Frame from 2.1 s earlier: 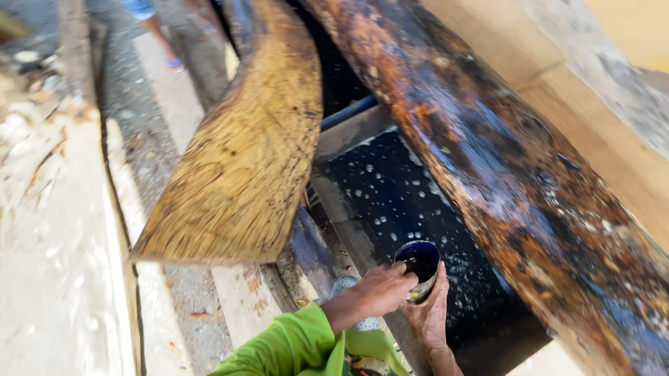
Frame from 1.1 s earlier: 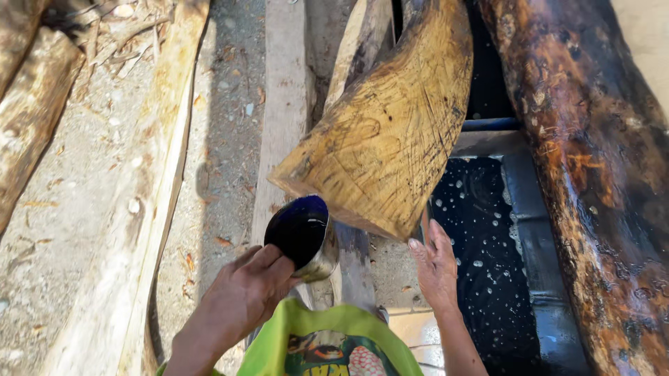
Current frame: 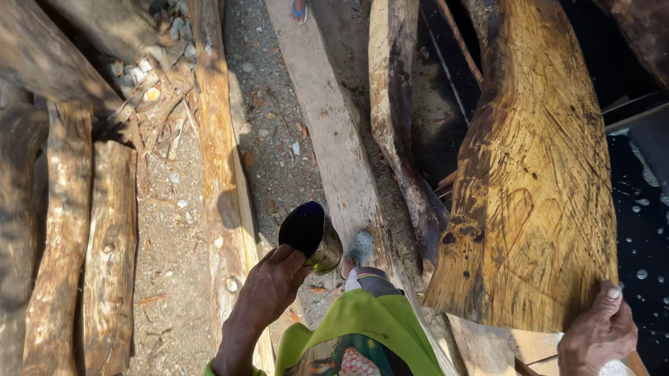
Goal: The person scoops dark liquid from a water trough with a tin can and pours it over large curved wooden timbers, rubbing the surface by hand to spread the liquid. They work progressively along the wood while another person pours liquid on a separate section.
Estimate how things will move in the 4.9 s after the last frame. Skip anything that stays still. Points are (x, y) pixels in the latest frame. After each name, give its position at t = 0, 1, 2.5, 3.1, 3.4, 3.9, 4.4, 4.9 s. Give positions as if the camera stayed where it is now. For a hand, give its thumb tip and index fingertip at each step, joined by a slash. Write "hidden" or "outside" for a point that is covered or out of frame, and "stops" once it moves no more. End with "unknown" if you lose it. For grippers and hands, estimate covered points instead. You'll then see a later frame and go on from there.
tin can: (311, 237) (481, 96) (483, 145) (484, 145) (485, 124) (481, 149) (487, 170) (489, 146)
curved yellow-brown timber: (533, 146) (562, 81) (577, 71) stops
left hand: (310, 270)/(299, 266) (444, 104)/(448, 93) (508, 160)/(512, 146) (509, 158)/(510, 140) (508, 135)/(510, 116) (504, 164)/(507, 145) (514, 191)/(520, 177) (517, 157)/(517, 137)
right hand: (610, 300)/(602, 286) (523, 270)/(558, 270) (546, 153)/(566, 151) (546, 150)/(566, 147) (542, 150)/(563, 145) (530, 150)/(549, 138) (524, 206)/(527, 184) (508, 186)/(533, 166)

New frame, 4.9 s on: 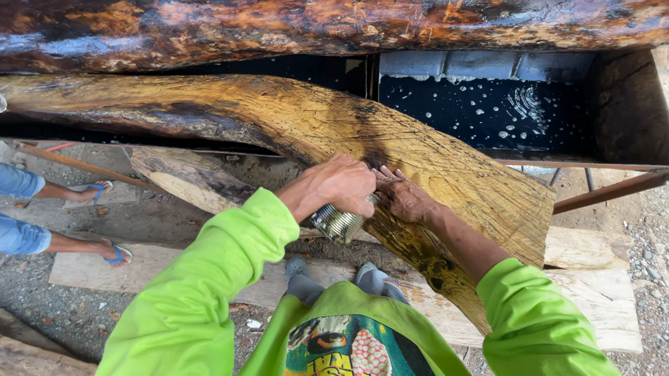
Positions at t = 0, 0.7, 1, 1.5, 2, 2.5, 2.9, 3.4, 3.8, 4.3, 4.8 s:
tin can: (340, 220) (280, 154) (253, 136) (257, 102) (287, 82) (338, 79) (335, 92) (319, 95) (320, 99) (335, 100) (341, 94)
left hand: (359, 206)/(343, 198) (303, 144)/(291, 133) (273, 123)/(264, 108) (263, 107)/(247, 111) (281, 104)/(278, 103) (332, 88)/(331, 87) (333, 103)/(337, 101) (329, 106)/(332, 108) (333, 108)/(334, 111) (331, 110)/(330, 113) (327, 96)/(325, 101)
right hand: (376, 206)/(367, 179) (367, 199)/(373, 174) (370, 200)/(376, 176) (373, 204)/(379, 181) (371, 209)/(384, 182) (377, 219)/(400, 189) (371, 210)/(395, 181) (365, 209)/(393, 180) (364, 209)/(391, 181) (362, 205)/(390, 178) (364, 204)/(389, 175)

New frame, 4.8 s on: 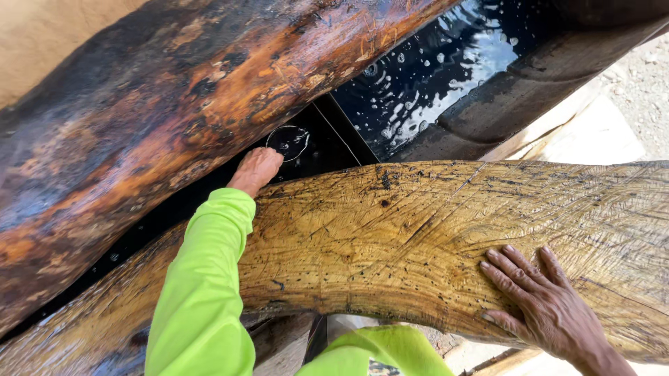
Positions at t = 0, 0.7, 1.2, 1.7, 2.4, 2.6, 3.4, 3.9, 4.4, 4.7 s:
tin can: (287, 144) (293, 150) (408, 297) outside outside outside outside outside outside outside
left hand: (275, 160)/(275, 164) (280, 184)/(282, 181) (401, 341)/(397, 337) outside outside outside outside outside outside outside
right hand: (486, 314)/(483, 259) (473, 300)/(476, 248) (471, 296)/(465, 247) (638, 241)/(632, 213) (635, 279)/(603, 253) (580, 254)/(546, 231) (586, 267)/(550, 245) (577, 262)/(543, 239) (590, 265)/(566, 214) (650, 217)/(595, 178)

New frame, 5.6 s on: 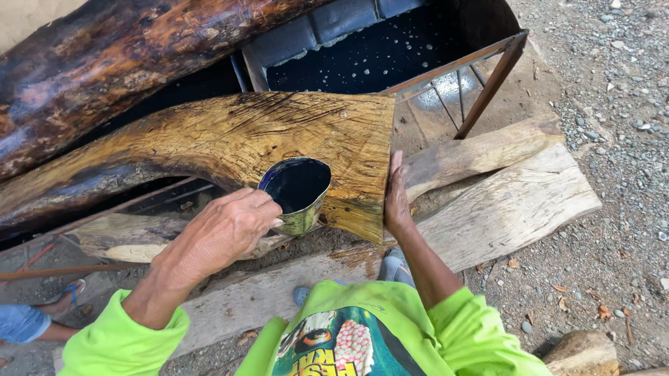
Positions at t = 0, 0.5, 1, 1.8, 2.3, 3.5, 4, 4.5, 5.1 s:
tin can: (296, 195) (308, 198) (348, 216) (308, 204) (292, 205) (288, 214) (251, 204) (224, 193) (226, 129)
left hand: (270, 225)/(267, 223) (277, 223)/(276, 222) (310, 238)/(312, 236) (282, 232)/(275, 230) (271, 235)/(265, 233) (265, 237)/(267, 234) (239, 222)/(235, 220) (213, 208)/(214, 208) (233, 152)/(236, 156)
right hand: (403, 169)/(398, 150) (402, 149)/(395, 137) (412, 169)/(393, 149) (409, 106)/(401, 104) (396, 142)/(399, 121) (317, 191)/(310, 160) (300, 189)/(304, 156) (275, 187)/(284, 150) (238, 185)/(248, 111)

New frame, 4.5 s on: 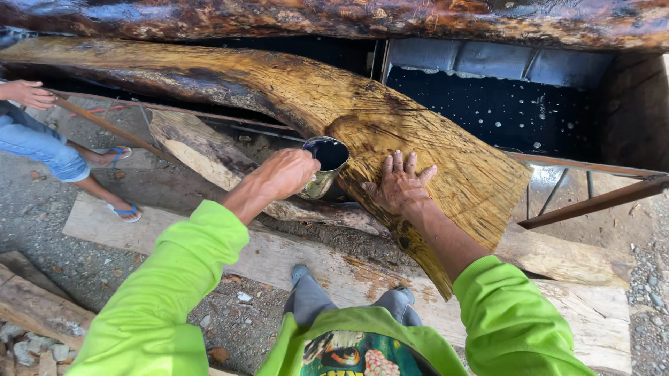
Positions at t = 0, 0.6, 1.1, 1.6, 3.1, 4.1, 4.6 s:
tin can: (323, 165) (368, 115) (450, 112) (491, 175) (485, 204) (424, 173) (415, 162)
left hand: (308, 173)/(307, 173) (360, 138)/(361, 143) (460, 157)/(458, 151) (397, 150)/(394, 127) (416, 165)/(416, 145) (374, 136)/(374, 120) (370, 136)/(376, 120)
right hand: (365, 184)/(389, 155) (349, 169)/(397, 111) (412, 158)/(427, 141) (464, 198)/(523, 163) (483, 236)/(502, 175) (417, 201)/(437, 147) (407, 186)/(430, 135)

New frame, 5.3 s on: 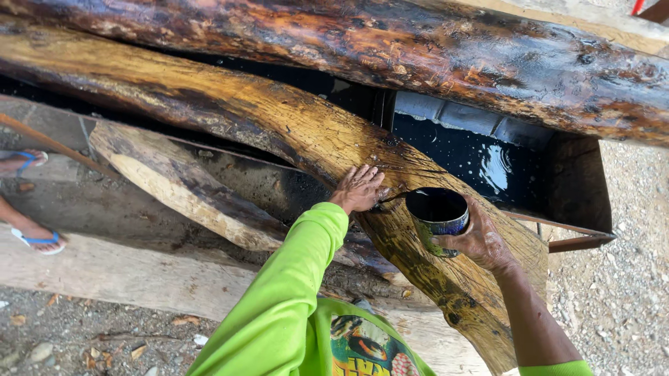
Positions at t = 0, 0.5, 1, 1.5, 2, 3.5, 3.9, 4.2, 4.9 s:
tin can: (437, 218) (430, 224) (422, 210) (415, 204) (413, 206) (398, 198) (392, 195) (391, 190) (379, 185)
left hand: (396, 192)/(394, 166) (385, 177)/(378, 158) (380, 173)/(374, 156) (367, 175)/(375, 154) (367, 166)/(365, 151) (352, 157)/(347, 140) (346, 155)/(339, 140) stops
right hand: (432, 241)/(451, 195) (423, 246)/(445, 203) (418, 234)/(433, 189) (409, 226)/(426, 181) (405, 228)/(429, 183) (391, 220)/(411, 179) (386, 216)/(406, 173) (384, 211)/(404, 171) (373, 206)/(391, 162)

